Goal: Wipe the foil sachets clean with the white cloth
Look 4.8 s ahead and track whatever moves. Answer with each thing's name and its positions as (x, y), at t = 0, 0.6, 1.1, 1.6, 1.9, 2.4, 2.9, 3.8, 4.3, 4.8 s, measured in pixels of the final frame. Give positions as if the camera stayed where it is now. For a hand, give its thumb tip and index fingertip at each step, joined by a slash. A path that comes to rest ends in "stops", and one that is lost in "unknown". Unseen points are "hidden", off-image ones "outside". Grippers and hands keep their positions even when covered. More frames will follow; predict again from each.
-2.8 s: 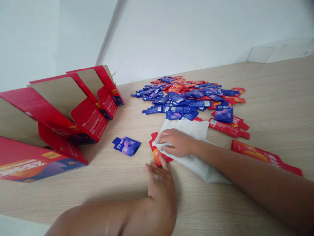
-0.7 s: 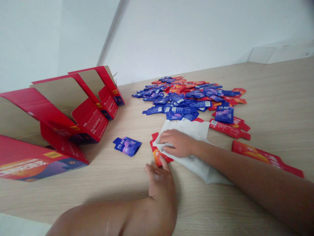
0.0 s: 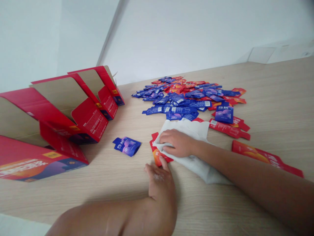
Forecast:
right hand: (164, 149)/(161, 148) (164, 149)/(162, 148) (164, 149)/(161, 148) (165, 152)/(163, 153) (164, 153)/(164, 155) (163, 153)/(163, 154) (164, 146)/(163, 146) (163, 152)/(163, 153) (164, 147)/(165, 148) (163, 146)/(164, 148)

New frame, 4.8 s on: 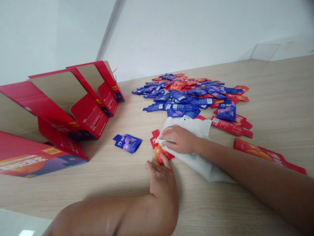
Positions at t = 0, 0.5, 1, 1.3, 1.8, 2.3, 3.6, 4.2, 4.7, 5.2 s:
right hand: (164, 144)/(165, 146) (163, 149)/(164, 151) (163, 145)/(164, 146) (163, 145)/(164, 146) (163, 145)/(163, 146) (163, 150)/(165, 151) (164, 144)/(165, 146) (164, 144)/(164, 146) (163, 151)/(163, 152) (165, 144)/(164, 144)

